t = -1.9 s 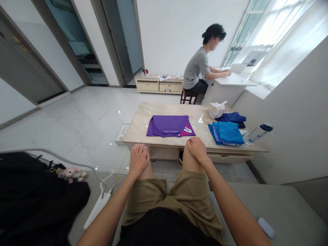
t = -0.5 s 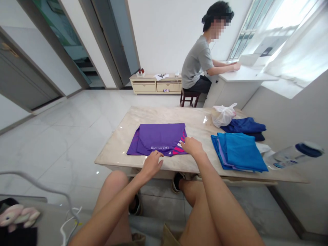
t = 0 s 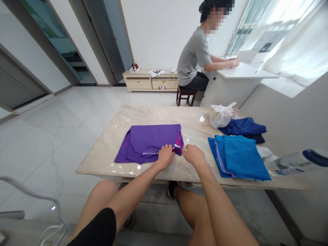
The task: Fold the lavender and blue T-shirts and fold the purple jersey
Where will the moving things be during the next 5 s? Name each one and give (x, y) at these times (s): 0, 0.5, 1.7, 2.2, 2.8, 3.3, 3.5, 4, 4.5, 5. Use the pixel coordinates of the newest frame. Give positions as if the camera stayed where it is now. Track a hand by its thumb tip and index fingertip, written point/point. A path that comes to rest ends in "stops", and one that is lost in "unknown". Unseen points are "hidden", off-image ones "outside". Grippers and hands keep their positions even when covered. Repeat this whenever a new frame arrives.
purple jersey: (150, 143) (150, 151) (146, 151) (144, 150) (141, 153) (143, 154) (143, 153) (143, 154) (140, 154) (143, 155)
left hand: (174, 153)/(171, 149) (167, 160)/(168, 164) (167, 161)/(166, 162) (156, 157)/(156, 159) (118, 152)/(123, 148) (130, 155)/(126, 152) (129, 155)/(128, 155) (134, 152)/(132, 147) (122, 151)/(123, 149) (128, 156)/(128, 153)
right hand: (183, 150)/(186, 151) (177, 146)/(179, 155) (179, 142)/(179, 142) (174, 132)/(172, 134) (143, 133)/(142, 134) (158, 143)/(158, 145) (158, 143)/(159, 145) (152, 144)/(155, 146) (153, 148)/(157, 149) (157, 148)/(160, 150)

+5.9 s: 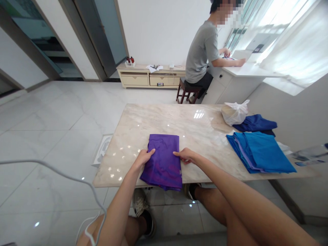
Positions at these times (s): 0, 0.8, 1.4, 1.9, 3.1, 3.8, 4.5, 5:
purple jersey: (163, 162) (166, 138) (172, 152) (169, 153) outside (277, 147) (266, 142) (187, 112)
left hand: (158, 149)/(155, 154) (150, 136)/(149, 135) (151, 147)/(151, 147) (152, 151)/(151, 152) (171, 156)/(167, 157) (181, 152)/(176, 152) (173, 151)/(169, 152) (151, 140)/(149, 131)
right hand: (172, 153)/(179, 157) (184, 124)/(185, 126) (185, 134)/(184, 132) unknown

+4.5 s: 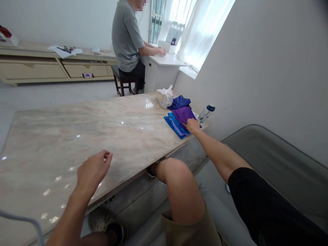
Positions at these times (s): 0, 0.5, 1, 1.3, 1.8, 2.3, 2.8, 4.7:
purple jersey: (183, 115) (99, 109) (93, 164) (112, 158) (112, 161) (95, 139) (113, 141) (129, 231)
left hand: (109, 154)/(108, 157) (60, 159)/(52, 148) (82, 152)/(62, 139) (104, 149)/(105, 148) (74, 145)/(80, 150) outside (66, 152)/(73, 155) unknown
right hand: (185, 123)/(187, 122) (115, 92)/(116, 94) (94, 134)/(96, 137) (98, 127)/(106, 133) (117, 146)/(119, 143) (143, 108)/(140, 105) (141, 106)/(140, 110) (180, 157)/(175, 150)

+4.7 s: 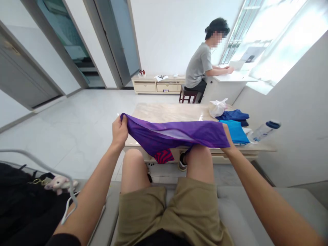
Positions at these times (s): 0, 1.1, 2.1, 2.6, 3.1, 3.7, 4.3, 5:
purple jersey: (169, 137) (162, 118) (159, 128) (162, 135) (170, 139) (172, 135) (165, 128) (167, 135)
right hand: (202, 127)/(202, 127) (150, 129)/(146, 123) (168, 121)/(171, 118) (173, 131)/(175, 127) (184, 135)/(184, 134) (186, 118)/(184, 118) (196, 108)/(194, 107) (208, 118)/(207, 117)

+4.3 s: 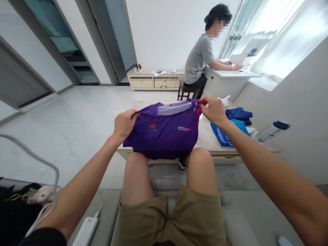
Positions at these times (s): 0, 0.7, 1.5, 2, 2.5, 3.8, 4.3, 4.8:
purple jersey: (164, 131) (166, 141) (161, 150) (159, 149) (164, 151) (167, 132) (168, 135) (168, 137)
left hand: (140, 117)/(140, 116) (119, 130)/(124, 130) (110, 126)/(113, 131) (112, 132)/(114, 133) (109, 147)/(115, 143) (139, 115)/(137, 112) (153, 137)/(150, 131) (140, 156)/(141, 153)
right hand: (198, 109)/(196, 107) (213, 121)/(212, 119) (203, 125)/(204, 127) (209, 137)/(205, 134) (220, 135)/(219, 135) (192, 112)/(195, 110) (178, 136)/(180, 129) (181, 138)/(183, 137)

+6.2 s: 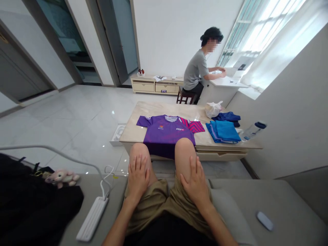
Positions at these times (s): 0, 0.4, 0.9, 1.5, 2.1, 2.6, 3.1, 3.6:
purple jersey: (168, 134) (168, 134) (168, 134) (168, 136) (167, 137) (169, 136) (170, 129) (169, 124)
left hand: (146, 169)/(147, 157) (146, 167)/(149, 156) (151, 126)/(150, 122) (149, 125)/(141, 122) (153, 127)/(150, 123) (158, 114)/(154, 111) (161, 114)/(160, 110) (148, 145)/(146, 145)
right hand: (183, 173)/(192, 157) (193, 171)/(203, 157) (195, 133)/(197, 130) (190, 128)/(197, 126) (182, 128)/(188, 125) (182, 114)/(188, 113) (179, 114)/(182, 110) (185, 141)/(183, 139)

